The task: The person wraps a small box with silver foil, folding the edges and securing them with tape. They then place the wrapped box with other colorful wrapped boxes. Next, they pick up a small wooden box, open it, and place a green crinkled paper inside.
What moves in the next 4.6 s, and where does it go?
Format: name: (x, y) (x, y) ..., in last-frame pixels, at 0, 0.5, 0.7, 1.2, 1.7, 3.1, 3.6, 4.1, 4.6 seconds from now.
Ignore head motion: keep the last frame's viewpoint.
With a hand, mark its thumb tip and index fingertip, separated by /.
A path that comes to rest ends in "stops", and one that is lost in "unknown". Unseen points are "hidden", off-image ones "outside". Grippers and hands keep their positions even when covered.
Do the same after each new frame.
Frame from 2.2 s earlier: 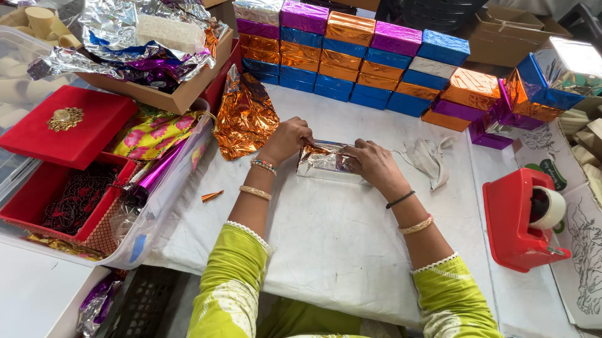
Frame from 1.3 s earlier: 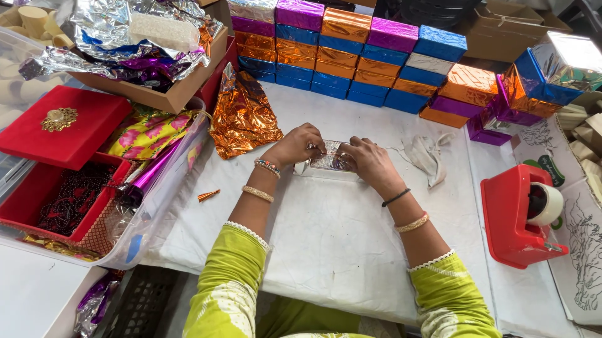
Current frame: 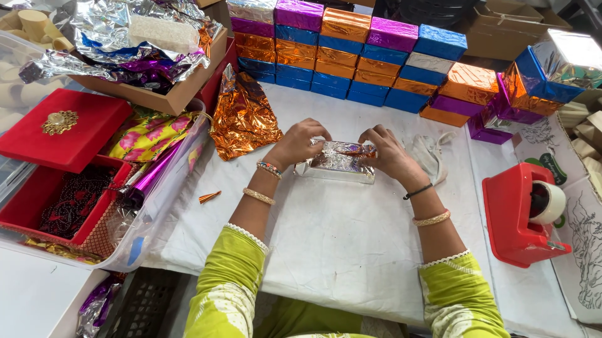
left hand: (322, 142)/(328, 139) (339, 160)/(342, 157) (338, 163)/(343, 160) (342, 167)/(354, 158) (341, 165)/(356, 159) stops
right hand: (360, 167)/(359, 143) (366, 157)/(363, 148) (367, 157)/(364, 152) (369, 161)/(370, 155) (370, 160)/(368, 153) (370, 149)/(368, 154) (376, 160)/(373, 156) (381, 166)/(379, 162) (371, 164)/(366, 152)

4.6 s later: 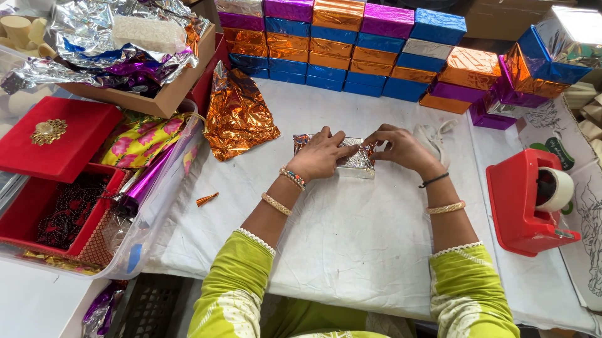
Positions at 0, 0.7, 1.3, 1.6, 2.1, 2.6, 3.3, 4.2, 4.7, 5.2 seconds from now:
right hand: (370, 157)/(365, 145) (366, 147)/(368, 146) (380, 139)/(381, 143) (369, 154)/(371, 146) (369, 156)/(370, 148) (369, 148)/(369, 145) (368, 148)/(368, 145) (375, 142)/(375, 144) (369, 157)/(366, 147) (378, 144)/(376, 140)

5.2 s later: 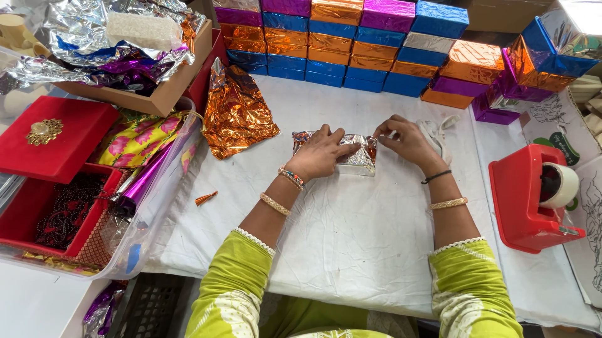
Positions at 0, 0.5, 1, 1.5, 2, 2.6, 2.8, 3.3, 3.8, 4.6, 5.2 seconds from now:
piece of clear tape: hidden hidden hidden hidden hidden (552, 211) (552, 211) (559, 213) (560, 218) (564, 230) (564, 234)
left hand: (344, 158)/(358, 151) (337, 155)/(353, 135) (335, 158)/(346, 151) (342, 161)/(352, 153) (326, 159)/(352, 147) (327, 158)/(352, 148) stops
right hand: (378, 140)/(375, 135) (365, 152)/(359, 144) (366, 153)/(362, 148) (364, 158)/(361, 152) (537, 204)/(540, 201) (558, 217)/(563, 221) (561, 215)/(560, 218) (573, 218)/(576, 218) (569, 223)/(588, 222) (568, 237)/(582, 241) (564, 239)/(572, 246)

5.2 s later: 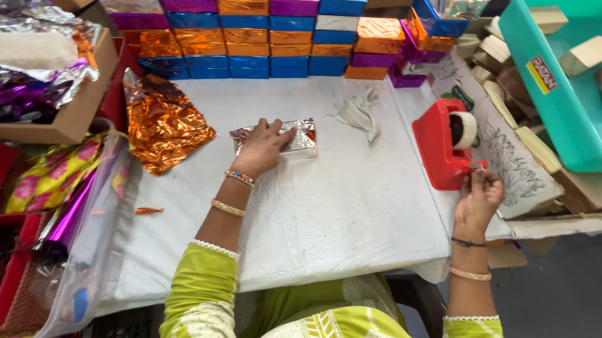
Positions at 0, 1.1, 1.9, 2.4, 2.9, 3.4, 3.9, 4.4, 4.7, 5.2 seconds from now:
small box in silver foil: (277, 140) (279, 143) (277, 143) (279, 143) (278, 141) (277, 141) (275, 135) (296, 102) (295, 112) (287, 123)
piece of clear tape: (476, 166) (399, 161) (302, 119) (299, 130) (296, 131) hidden hidden hidden hidden hidden
left hand: (275, 147)/(295, 130) (278, 148)/(296, 131) (280, 147)/(290, 144) (280, 147)/(289, 145) (276, 146)/(293, 130) (266, 127)/(275, 108) (283, 160)/(277, 104) (307, 141)/(272, 91) (296, 121)/(263, 86) (285, 118)/(276, 99)
right hand: (477, 170)/(483, 174) (397, 162)/(400, 159) (301, 117)/(302, 117) (301, 128)/(303, 129) (299, 129)/(303, 120) (315, 111)/(315, 113) (308, 138)/(317, 152) (297, 116)/(306, 91) (302, 124)/(308, 89) (296, 121)/(295, 103)

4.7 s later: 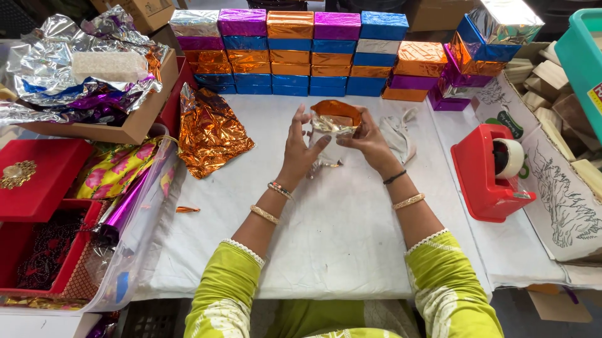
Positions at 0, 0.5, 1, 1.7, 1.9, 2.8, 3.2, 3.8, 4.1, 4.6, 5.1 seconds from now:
small box in silver foil: (330, 130) (322, 140) stops
left hand: (331, 138)/(302, 104) (321, 135)/(313, 116) (322, 136)/(313, 119) (323, 136)/(313, 119) (322, 136)/(313, 120) (323, 136)/(313, 120) (323, 136)/(313, 120) (323, 135)/(312, 120) (322, 133)/(312, 118) (316, 127)/(312, 118) (313, 140)/(299, 141)
right hand: (337, 141)/(344, 109) (331, 139)/(331, 121) (338, 125)/(342, 119) (340, 134)/(353, 120) (340, 132)/(350, 122) (340, 128)/(352, 119) (343, 135)/(354, 121) (339, 135)/(342, 129) (338, 139)/(335, 131) (329, 150)/(322, 136) (330, 152)/(326, 136)

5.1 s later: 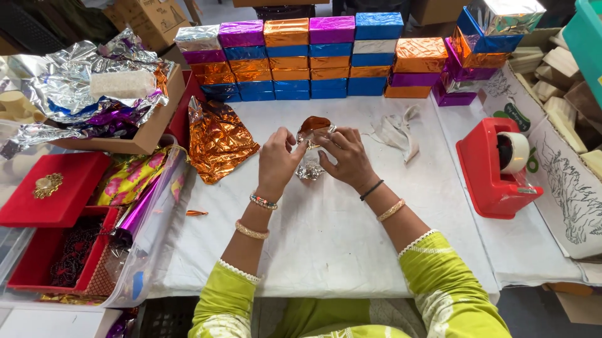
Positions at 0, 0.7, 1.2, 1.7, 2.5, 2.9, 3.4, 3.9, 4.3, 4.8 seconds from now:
left hand: (304, 143)/(291, 144) (303, 131)/(287, 135) (310, 140)/(306, 139) (310, 144)/(314, 137) (313, 142)/(316, 136) (314, 145)/(317, 139) (315, 155)/(321, 138) (301, 125)/(302, 121) (314, 122)/(315, 120) (339, 122)/(337, 110)
right hand: (321, 154)/(316, 139) (323, 153)/(319, 139) (324, 153)/(319, 140) (331, 145)/(326, 134) (328, 148)/(320, 139) (332, 143)/(324, 134) (328, 144)/(321, 133) stops

